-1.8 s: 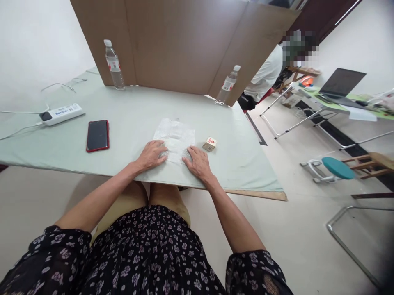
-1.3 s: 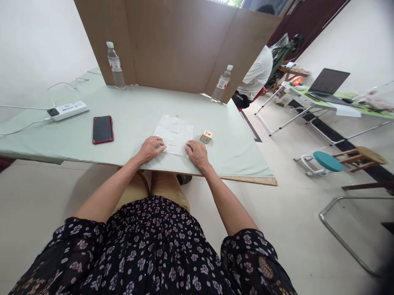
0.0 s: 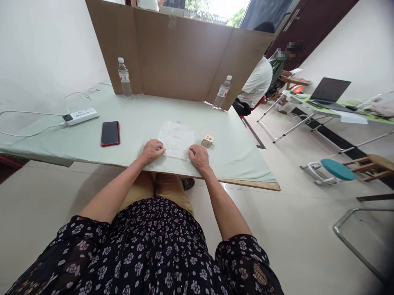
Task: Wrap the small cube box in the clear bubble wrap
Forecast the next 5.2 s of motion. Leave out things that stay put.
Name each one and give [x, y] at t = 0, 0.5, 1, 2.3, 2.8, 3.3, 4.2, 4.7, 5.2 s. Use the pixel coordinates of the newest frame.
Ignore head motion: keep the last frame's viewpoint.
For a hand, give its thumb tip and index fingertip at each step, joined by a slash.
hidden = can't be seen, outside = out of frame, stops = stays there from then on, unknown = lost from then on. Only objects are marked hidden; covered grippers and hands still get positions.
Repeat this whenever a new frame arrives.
small cube box: [207, 141] [209, 142] [178, 139] [178, 138] [180, 136] [179, 138] [179, 139] hidden hidden
clear bubble wrap sheet: [175, 139] [175, 139] [175, 139] [180, 130] [180, 128] [180, 127] [180, 129] stops
left hand: [163, 149]/[163, 152] [163, 150]/[162, 152] [164, 150]/[163, 152] [170, 136]/[171, 137] [178, 133]/[173, 136] [177, 134]/[173, 136] [177, 135]/[174, 136] [169, 133]/[168, 131] [165, 133]/[158, 138]
right hand: [191, 150]/[187, 151] [206, 144]/[212, 138] [176, 142]/[179, 135] [182, 145]/[181, 143] [184, 135]/[185, 139] [184, 137]/[185, 139] [189, 134]/[188, 134] [176, 143]/[174, 138] [176, 142]/[174, 139]

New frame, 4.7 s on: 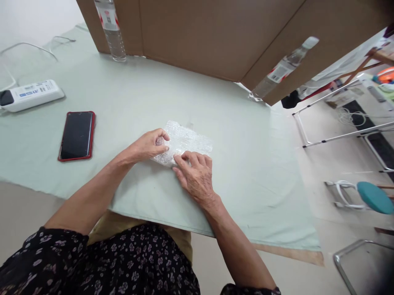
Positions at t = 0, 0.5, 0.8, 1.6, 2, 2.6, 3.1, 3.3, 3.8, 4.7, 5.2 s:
clear bubble wrap sheet: [183, 145] [182, 146] [183, 145] [193, 150] [193, 154] [191, 154] [187, 148] [184, 146] [186, 151] stops
left hand: [168, 149]/[168, 142] [162, 145]/[151, 150] [163, 150]/[159, 147] [182, 159]/[183, 159] [181, 160]/[184, 156] [182, 160]/[183, 158] [182, 161]/[183, 161] [180, 163]/[185, 158] [179, 161]/[184, 148] [178, 160]/[187, 151] [180, 161]/[191, 145]
right hand: [176, 166]/[175, 158] [176, 165]/[175, 158] [177, 165]/[174, 158] [191, 168]/[187, 168] [205, 178]/[215, 164] [196, 161]/[209, 148] [185, 155]/[196, 141] [184, 157]/[189, 145] [193, 162]/[191, 147] [191, 145]/[197, 142] [193, 145]/[193, 142]

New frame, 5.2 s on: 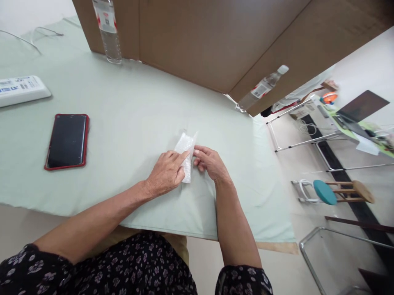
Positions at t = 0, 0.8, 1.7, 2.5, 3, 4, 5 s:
small cube box: hidden hidden [183, 174] [182, 161] [181, 163] [179, 165] [178, 168]
clear bubble wrap sheet: [185, 155] [186, 157] [183, 172] [183, 157] [182, 159] [180, 160] [178, 166]
left hand: [180, 167]/[190, 152] [179, 165]/[183, 158] [180, 167]/[179, 162] [180, 169]/[183, 145] [181, 169]/[181, 141] [182, 166]/[176, 142] [181, 163]/[183, 159]
right hand: [193, 151]/[191, 148] [185, 144]/[187, 147] [177, 185]/[176, 167] [201, 152]/[200, 148] [179, 172]/[181, 154] [182, 165]/[185, 146] [183, 157]/[180, 157]

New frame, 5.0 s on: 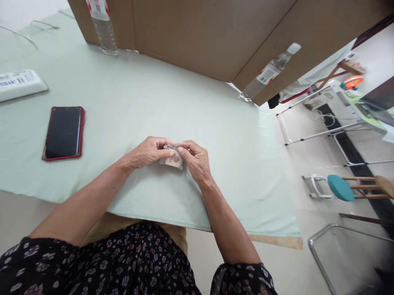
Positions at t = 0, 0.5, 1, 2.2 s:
small cube box: [173, 159] [173, 154] [171, 150] [170, 151]
left hand: [176, 153]/[179, 150] [175, 144]/[176, 146] [169, 144]/[171, 136] [166, 148]/[170, 134]
right hand: [178, 147]/[175, 148] [171, 159]/[171, 150] [170, 156]/[166, 148] [164, 160]/[166, 142]

